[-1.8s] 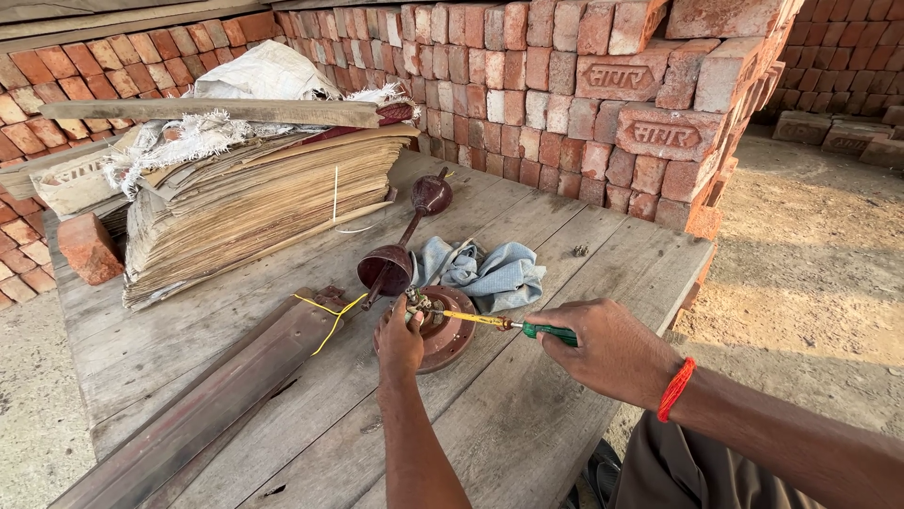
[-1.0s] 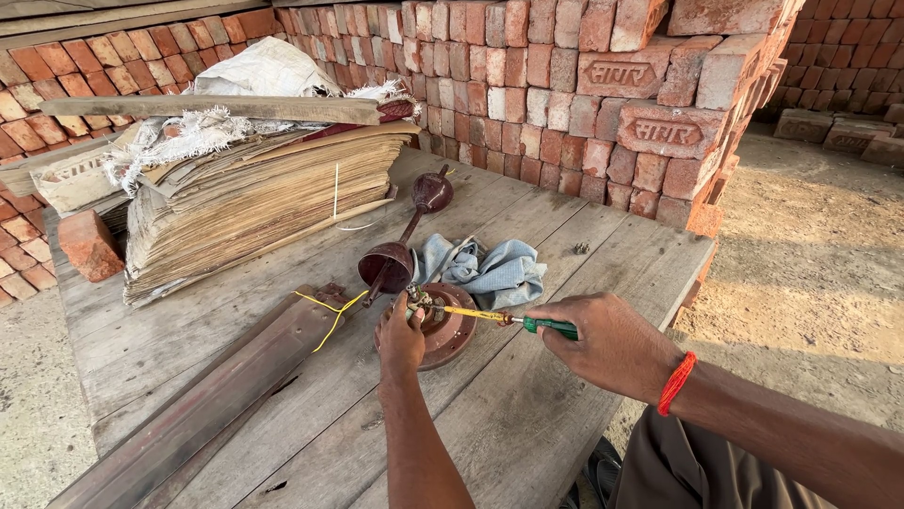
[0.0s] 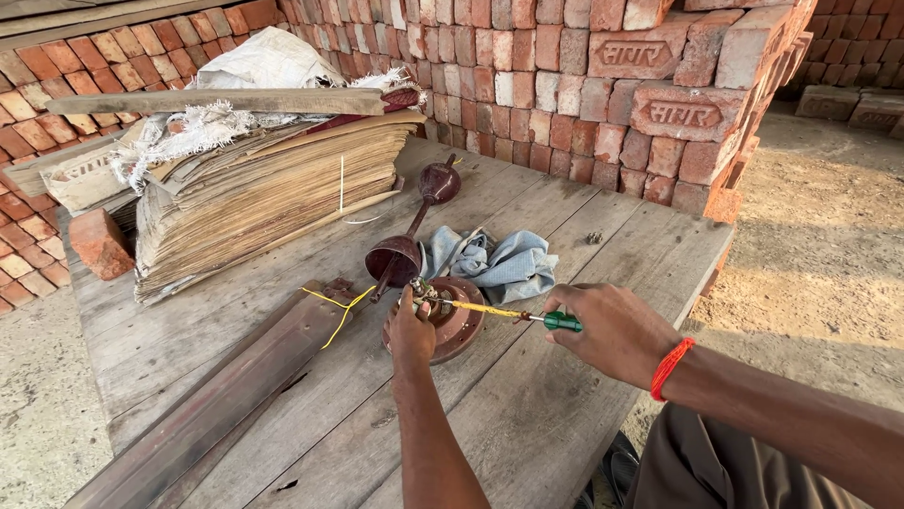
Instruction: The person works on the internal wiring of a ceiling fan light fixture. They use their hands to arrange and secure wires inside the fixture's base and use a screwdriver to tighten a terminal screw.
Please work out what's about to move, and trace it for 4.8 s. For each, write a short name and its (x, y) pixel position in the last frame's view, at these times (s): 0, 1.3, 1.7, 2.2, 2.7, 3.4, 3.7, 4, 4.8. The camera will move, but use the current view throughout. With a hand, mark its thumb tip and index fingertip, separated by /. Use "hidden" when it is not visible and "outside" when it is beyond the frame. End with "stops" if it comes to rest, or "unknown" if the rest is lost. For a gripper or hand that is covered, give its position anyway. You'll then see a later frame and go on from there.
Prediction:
green-handled screwdriver with yellow shaft: (520, 315) (478, 290) (480, 299) (508, 297) (505, 301) (505, 304) (507, 306) (506, 305) (491, 308)
right hand: (545, 332)/(549, 317) (515, 287)/(499, 279) (504, 294)/(527, 276) (547, 305)/(536, 297) (542, 310)/(538, 304) (541, 316)/(541, 312) (542, 319)/(541, 318) (541, 315)/(538, 315) (522, 326)/(536, 321)

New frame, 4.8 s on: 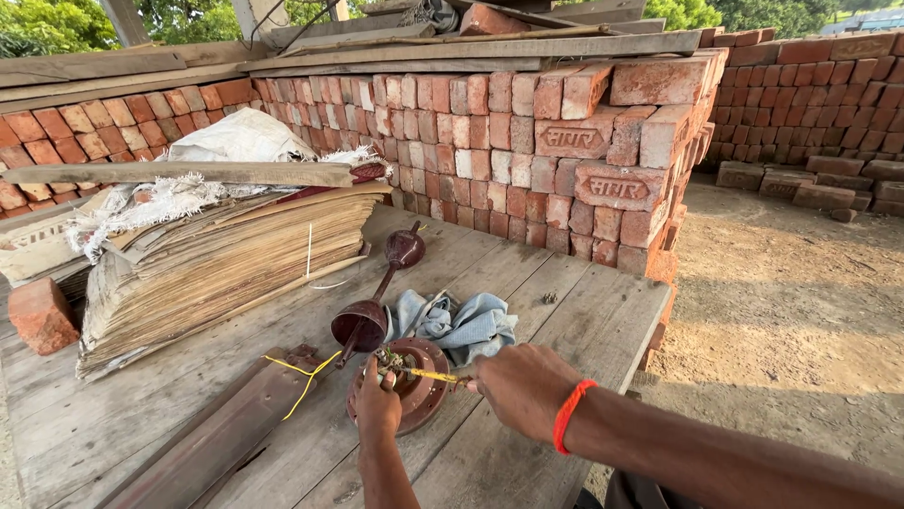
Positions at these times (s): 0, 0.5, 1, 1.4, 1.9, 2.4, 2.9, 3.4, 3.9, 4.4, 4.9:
green-handled screwdriver with yellow shaft: (449, 378) (435, 378) (436, 373) (450, 374) (447, 379) (447, 379) (448, 391) (441, 380) (432, 362) (435, 361) (450, 370)
right hand: (479, 394)/(492, 388) (490, 407)/(489, 404) (476, 388)/(482, 378) (505, 383)/(504, 375) (501, 389)/(498, 380) (503, 400)/(490, 377) (495, 411)/(499, 417) (468, 396)/(487, 409) (494, 361)/(481, 357) (494, 367)/(475, 352) (489, 366)/(474, 355)

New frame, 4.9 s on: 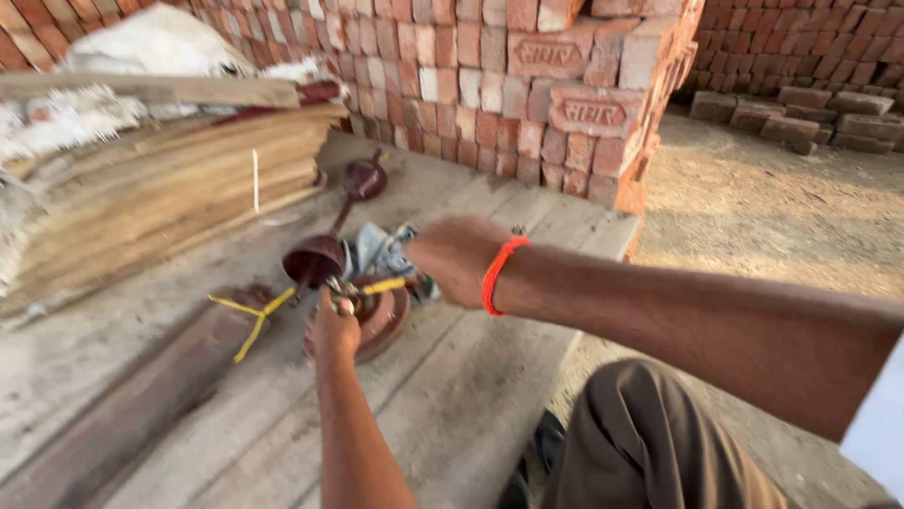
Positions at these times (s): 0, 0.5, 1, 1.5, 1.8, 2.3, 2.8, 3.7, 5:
green-handled screwdriver with yellow shaft: (398, 283) (398, 297) (427, 287) (414, 293) (412, 291) (413, 293) (415, 291) (413, 291) (412, 298)
right hand: (441, 278)/(425, 267) (420, 311)/(441, 295) (462, 295)/(462, 287) (452, 296)/(456, 292) (446, 302)/(462, 298) (445, 307)/(466, 305) (446, 304)/(463, 302) (447, 304)/(459, 298) (428, 310)/(444, 318)

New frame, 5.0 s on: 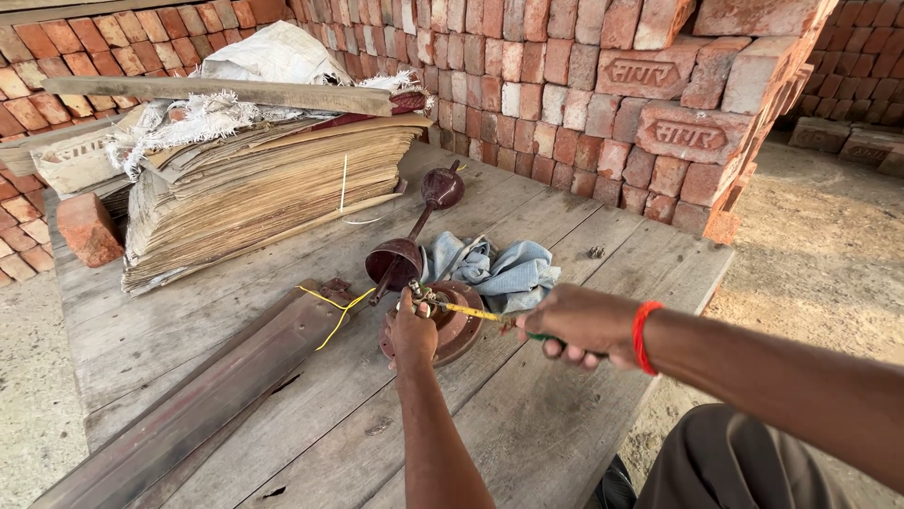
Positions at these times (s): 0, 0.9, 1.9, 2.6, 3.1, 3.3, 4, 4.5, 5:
green-handled screwdriver with yellow shaft: (506, 321) (503, 302) (504, 306) (504, 308) (502, 307) (515, 309) (553, 312) (556, 313) (456, 314)
left hand: (422, 307)/(407, 292) (423, 308)/(406, 291) (424, 305)/(406, 289) (424, 309)/(406, 292) (423, 309)/(406, 290) (422, 313)/(405, 292) (429, 314)/(411, 295) (434, 312)/(408, 291) (440, 318)/(410, 294)
right hand: (522, 335)/(535, 345) (561, 318)/(537, 296) (558, 323)/(542, 301) (557, 332)/(547, 314) (561, 331)/(551, 312) (553, 319)/(554, 336) (529, 319)/(521, 306) (474, 322)/(473, 304) (458, 313)/(473, 331)

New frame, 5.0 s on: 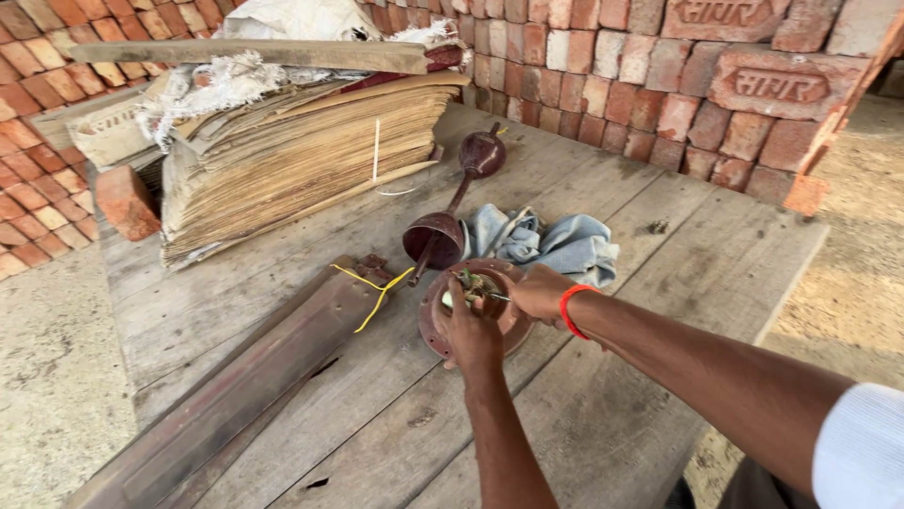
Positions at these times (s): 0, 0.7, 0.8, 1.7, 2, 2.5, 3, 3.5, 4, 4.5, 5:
green-handled screwdriver with yellow shaft: (506, 298) (580, 333) (577, 334) (627, 324) (592, 335) (637, 312) (501, 299) (634, 227) (563, 217) (567, 202) (567, 202)
left hand: (488, 302)/(454, 275) (487, 312)/(466, 281) (483, 310)/(465, 281) (488, 301)/(461, 278) (490, 308)/(462, 280) (486, 303)/(462, 280) (477, 324)/(461, 284) (479, 301)/(442, 272) (490, 306)/(446, 282) (491, 303)/(446, 282) (482, 306)/(450, 278)
right hand: (509, 298)/(525, 318) (526, 309)/(519, 321) (519, 306)/(520, 319) (515, 297)/(513, 306) (501, 303)/(519, 317) (512, 309)/(517, 303) (494, 302)/(504, 318) (554, 263)/(530, 259) (592, 239)/(566, 234) (604, 250)/(586, 215) (500, 308)/(487, 268)

